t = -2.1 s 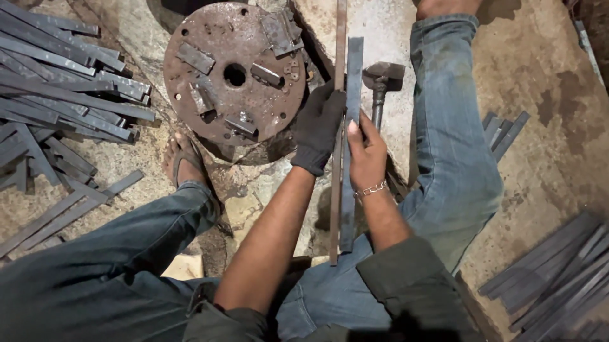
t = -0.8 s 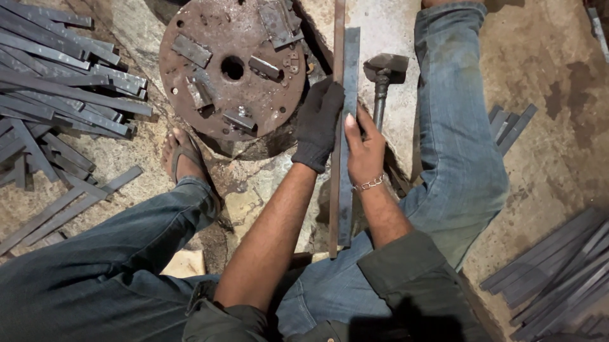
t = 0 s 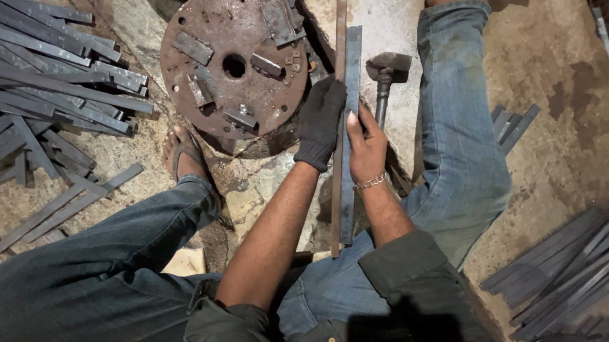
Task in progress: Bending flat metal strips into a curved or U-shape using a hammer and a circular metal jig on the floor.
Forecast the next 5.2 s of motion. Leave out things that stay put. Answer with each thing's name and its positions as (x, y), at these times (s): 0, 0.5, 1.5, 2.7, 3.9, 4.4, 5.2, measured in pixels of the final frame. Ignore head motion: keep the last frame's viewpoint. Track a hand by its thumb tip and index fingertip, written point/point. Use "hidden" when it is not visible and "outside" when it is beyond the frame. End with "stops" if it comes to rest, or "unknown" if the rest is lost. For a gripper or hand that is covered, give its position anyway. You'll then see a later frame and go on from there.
blue-gray flat metal strip: (349, 136) (348, 137) (348, 133) (348, 131) (362, 129) (354, 128) (347, 129)
left hand: (339, 86)/(335, 78) (337, 86)/(332, 79) (336, 83)/(331, 76) (331, 80)/(332, 77) (323, 71)/(328, 68) (332, 74)/(336, 74) (330, 74)/(334, 74)
right hand: (351, 117)/(353, 101) (349, 116)/(352, 99) (349, 120)/(353, 110) (349, 118)/(353, 107) (376, 113)/(351, 96) (354, 114)/(358, 99) (348, 118)/(354, 101)

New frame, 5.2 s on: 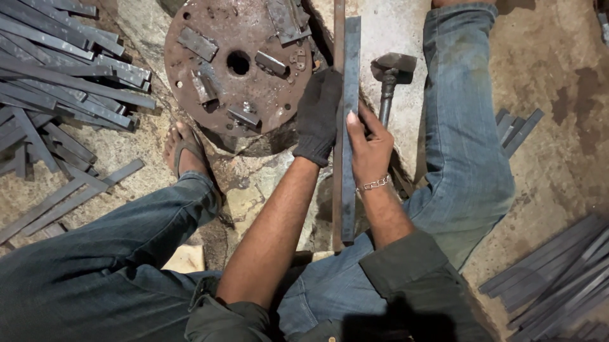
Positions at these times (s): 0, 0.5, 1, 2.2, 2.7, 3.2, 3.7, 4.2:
blue-gray flat metal strip: (349, 129) (349, 130) (349, 130) (346, 120) (288, 102) (268, 74) (273, 66) (272, 71)
long rusty metal bar: (339, 122) (338, 122) (338, 123) (319, 155) (301, 170) (295, 174) stops
left hand: (333, 74)/(337, 74) (332, 74)/(335, 74) (332, 73)/(337, 77) (323, 130)/(315, 132) (283, 150)/(282, 158) (240, 124)/(231, 133) (239, 129)/(242, 128) (238, 128)/(240, 128)
right hand: (350, 119)/(356, 102) (350, 117)/(355, 102) (349, 118)/(355, 101) (345, 119)/(353, 110) (300, 106)/(290, 99) (276, 78)/(267, 72) (275, 79)/(269, 67) (381, 118)/(395, 107)

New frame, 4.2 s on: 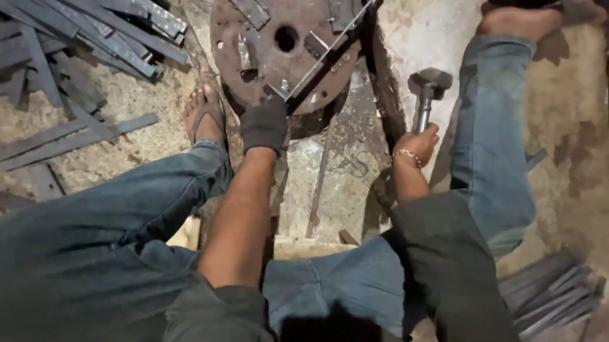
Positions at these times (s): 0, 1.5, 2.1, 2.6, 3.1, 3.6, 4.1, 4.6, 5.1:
blue-gray flat metal strip: (326, 55) (316, 38) (323, 44) (325, 48) (328, 47) (327, 38) (327, 41) (318, 51) (325, 50)
metal-handled hammer: (424, 106) (345, 110) (318, 110) (321, 109) (329, 108) (334, 103) (333, 108) (339, 106) (329, 111)
left hand: (276, 104)/(277, 104) (276, 99)/(274, 99) (279, 100)/(280, 100) (270, 117)/(272, 114) (272, 117)/(273, 116) (284, 99)/(284, 100) (281, 110)/(281, 104) (276, 121)/(273, 122) (277, 110)/(276, 112)
right hand: (412, 129)/(429, 122) (325, 137)/(341, 129) (322, 134)/(338, 129) (324, 137)/(342, 134) (329, 136)/(347, 134) (334, 137)/(349, 135) (333, 145)/(350, 143) (336, 144)/(350, 140) (329, 144)/(344, 142)

